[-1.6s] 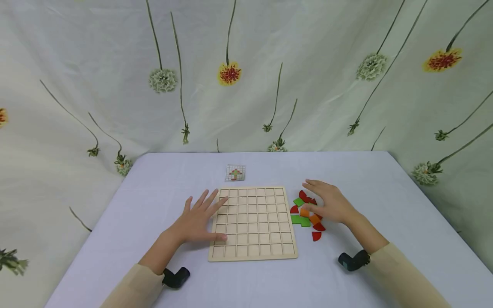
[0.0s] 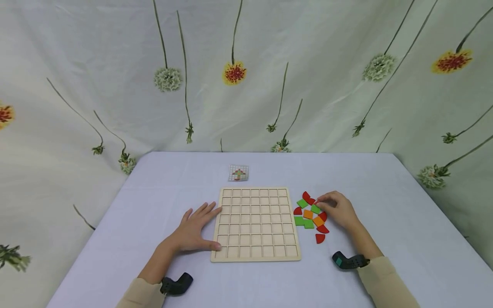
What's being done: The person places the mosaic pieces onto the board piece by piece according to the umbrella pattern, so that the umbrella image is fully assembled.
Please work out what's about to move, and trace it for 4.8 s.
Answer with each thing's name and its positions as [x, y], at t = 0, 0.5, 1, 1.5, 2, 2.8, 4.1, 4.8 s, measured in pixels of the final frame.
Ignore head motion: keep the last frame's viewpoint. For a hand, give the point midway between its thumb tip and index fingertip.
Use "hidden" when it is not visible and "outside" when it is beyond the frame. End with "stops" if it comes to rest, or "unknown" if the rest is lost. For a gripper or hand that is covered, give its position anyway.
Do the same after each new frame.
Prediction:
red triangle mosaic piece: [317, 204] [318, 204] [318, 202] [308, 191] [293, 187] [261, 188] [254, 193] [255, 194]
right hand: [308, 201] [308, 201] [309, 198] [298, 190] [284, 184] [252, 185] [245, 191] [245, 191]

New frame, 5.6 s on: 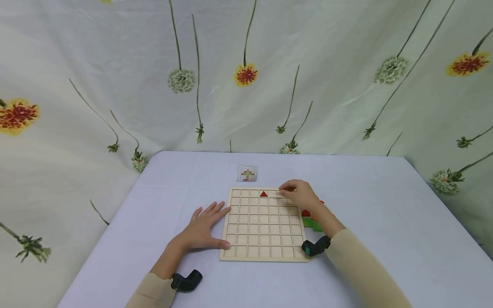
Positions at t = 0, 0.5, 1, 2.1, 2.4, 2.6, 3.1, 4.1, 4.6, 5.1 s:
red quarter-circle mosaic piece: [314, 197] [314, 197] [314, 197] [314, 197] [314, 196] [314, 197] [314, 198] [307, 193] [291, 195] [280, 197]
right hand: [269, 191] [283, 191] [295, 191] [302, 195] [303, 196] [303, 195] [306, 196] [297, 192] [282, 195] [270, 195]

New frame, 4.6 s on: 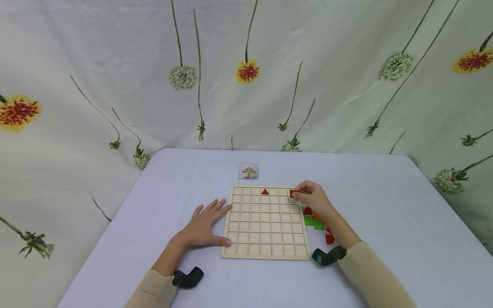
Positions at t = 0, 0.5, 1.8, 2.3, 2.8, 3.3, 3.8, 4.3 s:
red quarter-circle mosaic piece: [293, 193] [281, 195] [273, 199] stops
right hand: [283, 193] [271, 193] [263, 198] [267, 196] [286, 194] [300, 198] stops

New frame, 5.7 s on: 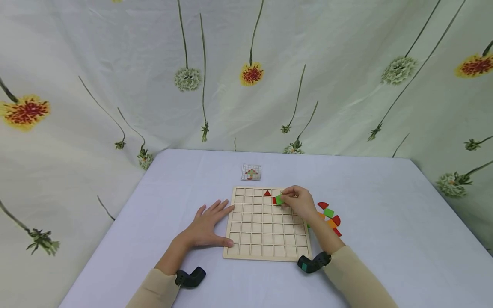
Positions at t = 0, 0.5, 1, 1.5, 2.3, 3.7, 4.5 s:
green square mosaic piece: [280, 200] [269, 199] stops
right hand: [271, 195] [261, 195] [258, 195] [259, 197] [266, 195] [303, 198] [313, 205]

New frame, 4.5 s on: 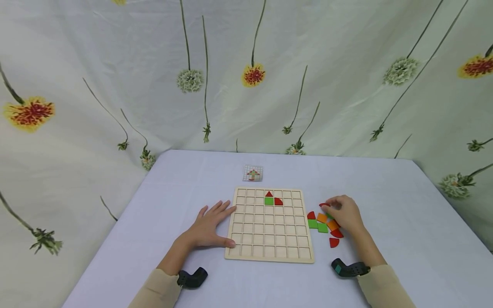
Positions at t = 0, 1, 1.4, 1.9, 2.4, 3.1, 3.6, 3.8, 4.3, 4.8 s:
red quarter-circle mosaic piece: [324, 206] [311, 201] [296, 198] [281, 197] [269, 196] [260, 200] stops
right hand: [315, 205] [301, 198] [286, 196] [270, 196] [259, 195] [248, 197] [249, 198] [250, 198] [264, 195] [279, 196]

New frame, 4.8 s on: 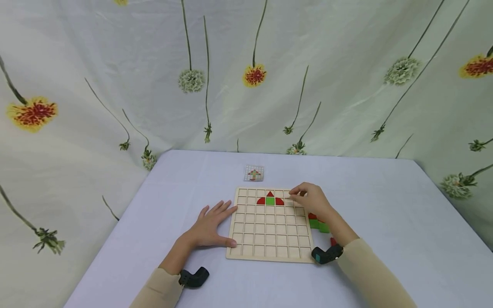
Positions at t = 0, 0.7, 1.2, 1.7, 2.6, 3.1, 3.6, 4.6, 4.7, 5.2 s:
red quarter-circle mosaic piece: [340, 222] [340, 222] [340, 222] [340, 222] [340, 219] [340, 219] [343, 221] [309, 205] [305, 205] [292, 206]
right hand: [280, 195] [303, 197] [318, 206] [329, 216] [329, 218] [328, 218] [330, 218] [297, 204] [293, 203] [280, 204]

